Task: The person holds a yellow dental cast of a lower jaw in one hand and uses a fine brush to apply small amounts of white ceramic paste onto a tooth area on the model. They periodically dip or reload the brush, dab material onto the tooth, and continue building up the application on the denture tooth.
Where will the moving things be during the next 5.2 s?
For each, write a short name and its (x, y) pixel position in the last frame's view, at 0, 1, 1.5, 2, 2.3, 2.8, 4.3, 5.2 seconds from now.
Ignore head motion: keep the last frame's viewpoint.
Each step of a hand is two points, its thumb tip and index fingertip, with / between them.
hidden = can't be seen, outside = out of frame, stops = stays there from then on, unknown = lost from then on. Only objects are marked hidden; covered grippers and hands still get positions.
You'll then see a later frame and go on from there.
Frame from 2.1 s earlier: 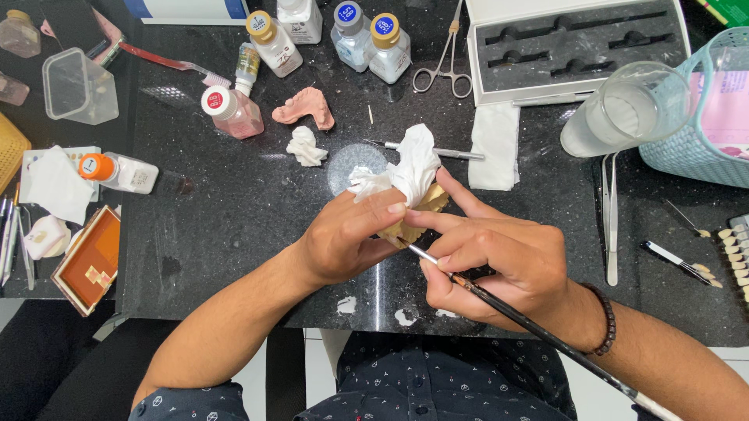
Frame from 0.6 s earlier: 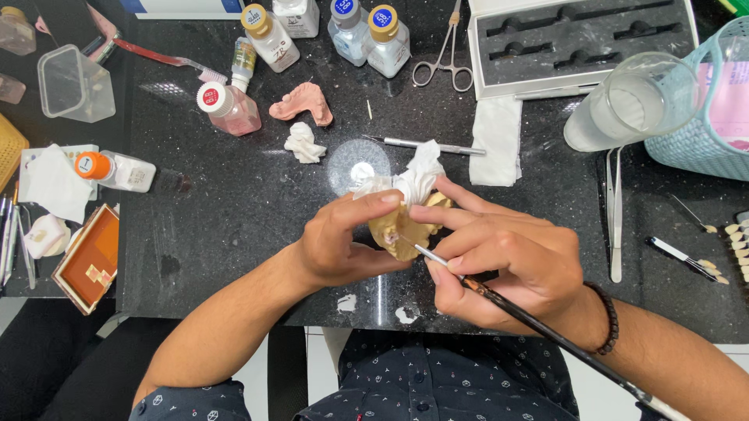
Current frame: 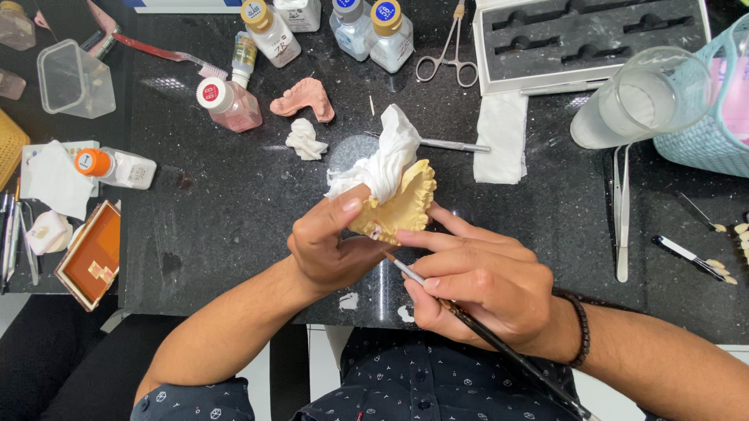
yellow dental cast: (400, 208) (406, 210) (409, 238) (406, 246) (402, 245) (402, 249) (419, 211) (400, 211)
fine black-handled brush: (491, 339) (490, 333) (545, 315) (558, 274) (534, 315) (530, 316) (523, 313) (529, 304)
large crumpled white tissue: (384, 158) (386, 160) (427, 182) (425, 238) (434, 234) (434, 234) (453, 150) (415, 163)
left hand: (404, 238)/(356, 194) (410, 237)/(360, 209) (421, 261)/(400, 193) (385, 283)/(416, 195) (391, 284)/(409, 197) (389, 291)/(413, 200) (419, 254)/(419, 160) (420, 248)/(395, 162)
right hand: (409, 283)/(433, 276) (407, 277)/(430, 268) (447, 254)/(472, 244) (445, 244)/(462, 238) (433, 258)/(451, 250) (428, 259)/(457, 243) (446, 251)/(478, 238) (436, 240)/(457, 230)

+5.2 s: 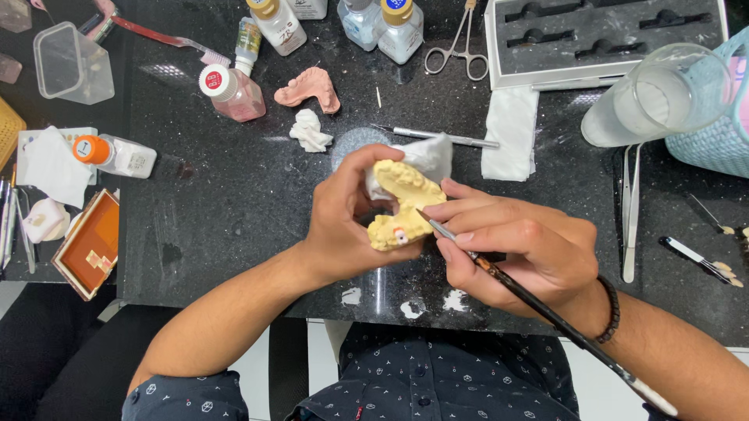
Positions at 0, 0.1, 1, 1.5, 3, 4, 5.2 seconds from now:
yellow dental cast: (405, 206) (395, 195) (389, 199) stops
fine black-handled brush: (536, 304) (538, 306) (529, 315) (532, 316) (539, 313) (526, 317) (537, 313)
large crumpled white tissue: (421, 158) (397, 141) (372, 137) (373, 137) (366, 137) stops
left hand: (424, 244)/(401, 156) (420, 228)/(372, 149) (419, 232)/(357, 163) stops
right hand: (443, 237)/(465, 227) (435, 241)/(453, 236) (428, 250)/(444, 244) stops

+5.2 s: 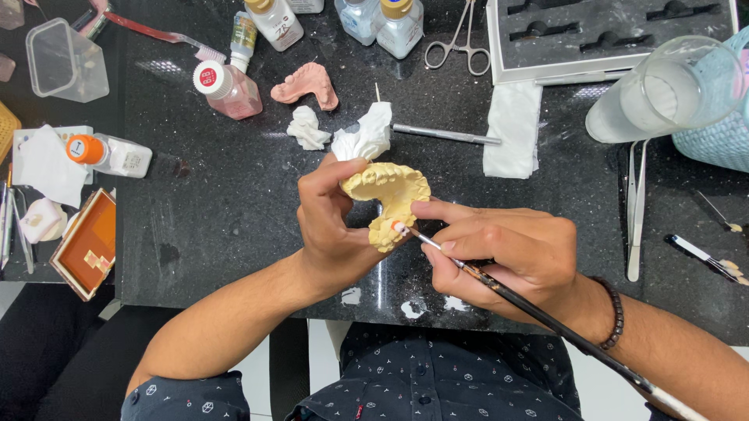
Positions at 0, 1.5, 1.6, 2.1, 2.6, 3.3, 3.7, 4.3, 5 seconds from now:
yellow dental cast: (391, 199) (333, 130) (334, 131) (363, 149) (398, 189) (403, 201) (402, 201) (404, 201) (398, 195)
fine black-handled brush: (541, 315) (605, 214) (581, 216) (652, 210) (563, 300) (575, 284) (575, 285) (574, 290) (564, 303)
large crumpled white tissue: (365, 136) (313, 83) (315, 82) (340, 101) (361, 126) (364, 134) (364, 134) (364, 134) (376, 141)
left hand: (419, 226)/(358, 163) (373, 143)/(295, 101) (373, 143)/(297, 101) (400, 168)/(326, 114) (428, 218)/(359, 147) (426, 222)/(370, 158) (423, 223)/(369, 159) (420, 218)/(372, 163) (426, 234)/(368, 146)
right hand: (425, 248)/(446, 242) (553, 177)/(553, 162) (533, 187)/(529, 170) (564, 184)/(561, 170) (449, 245)/(463, 238) (452, 243)/(469, 242) (453, 244)/(467, 243) (452, 245)/(470, 246) (448, 246)/(467, 237)

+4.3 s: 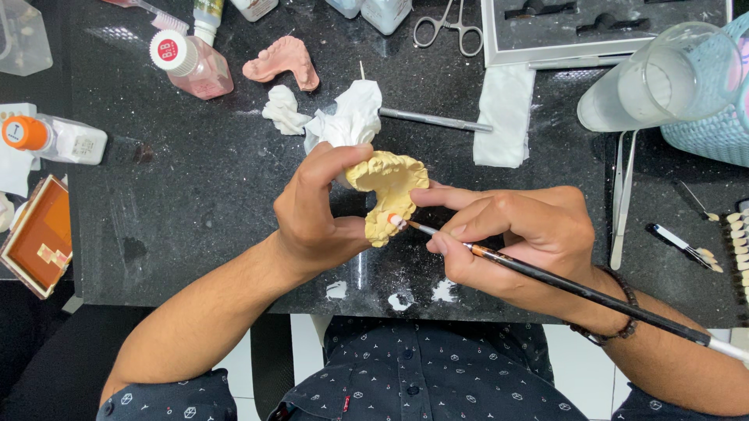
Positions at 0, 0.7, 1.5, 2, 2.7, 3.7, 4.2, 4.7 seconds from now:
fine black-handled brush: (564, 284) (557, 300) (555, 298) (554, 300) (553, 301) (562, 281) (554, 287) (555, 295)
large crumpled white tissue: (349, 118) (362, 127) (355, 123) (355, 124) (353, 122) (369, 136) (366, 128) (366, 127)
left hand: (407, 208)/(358, 152) (414, 225)/(353, 132) (415, 222)/(352, 142) (414, 224)/(349, 144) (414, 223)/(350, 144) (404, 217)/(377, 128) (408, 218)/(382, 130) (409, 220)/(381, 134)
right hand: (442, 238)/(460, 239) (438, 241)/(459, 232) (429, 239)/(451, 233) (431, 239)/(451, 234) (433, 241)/(457, 236) (447, 242)/(471, 235) (439, 249)/(459, 243) (434, 255)/(458, 246)

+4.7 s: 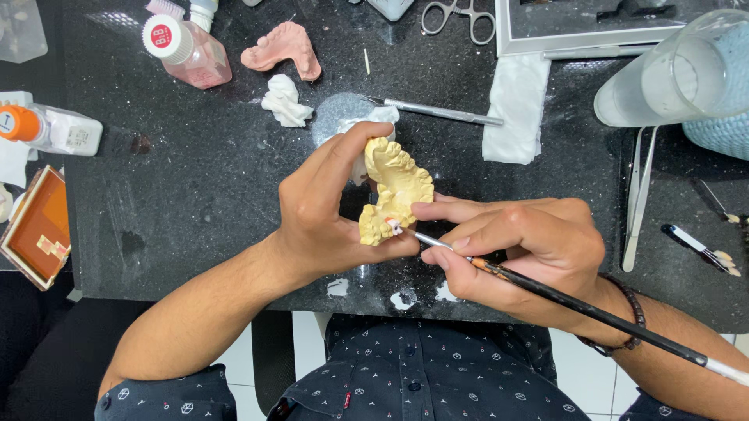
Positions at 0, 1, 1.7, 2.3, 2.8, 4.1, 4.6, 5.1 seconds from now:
yellow dental cast: (396, 191) (396, 193) (395, 193) (391, 192) (383, 201) stops
fine black-handled brush: (566, 301) (567, 304) (559, 306) (556, 314) (525, 320) stops
left hand: (414, 217)/(386, 128) (420, 219)/(385, 131) (423, 222)/(381, 130) (419, 220)/(364, 132) (419, 228)/(342, 153) stops
right hand: (440, 254)/(464, 246) (442, 255)/(467, 247) (439, 255)/(464, 249) (442, 250)/(461, 235) (429, 266)/(461, 258) stops

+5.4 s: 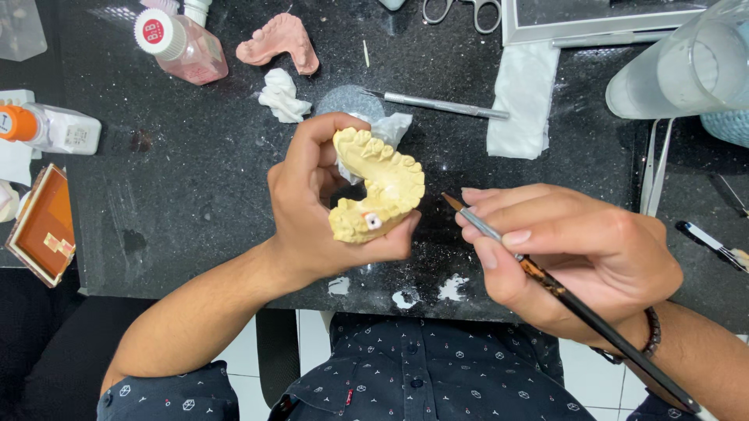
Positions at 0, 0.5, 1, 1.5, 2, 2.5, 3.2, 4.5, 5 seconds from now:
yellow dental cast: (384, 187) (382, 173) (400, 183) (407, 181) (427, 185) (394, 175) (327, 82) (366, 122) (394, 172)
fine black-handled brush: (566, 297) (553, 265) (488, 253) (497, 255) (523, 244) (571, 233) (547, 147) (598, 213) (581, 260)
large crumpled white tissue: (384, 130) (390, 134) (392, 159) (405, 141) (409, 158) (383, 120) (282, 9) (321, 47) (363, 92)
left hand: (412, 211)/(361, 130) (412, 205)/(374, 122) (411, 231)/(411, 104) (407, 238)/(408, 97) (390, 231)/(424, 101) (377, 235)/(370, 93) (360, 131)/(267, 53) (387, 174)/(323, 72) (413, 219)/(358, 122)
right hand: (482, 235)/(517, 213) (477, 210)/(482, 186) (435, 222)/(432, 197) (443, 221)/(449, 204) (461, 208)/(472, 195) (494, 206)/(484, 179) (443, 168)/(460, 171) (491, 188)/(507, 171) (473, 224)/(499, 218)

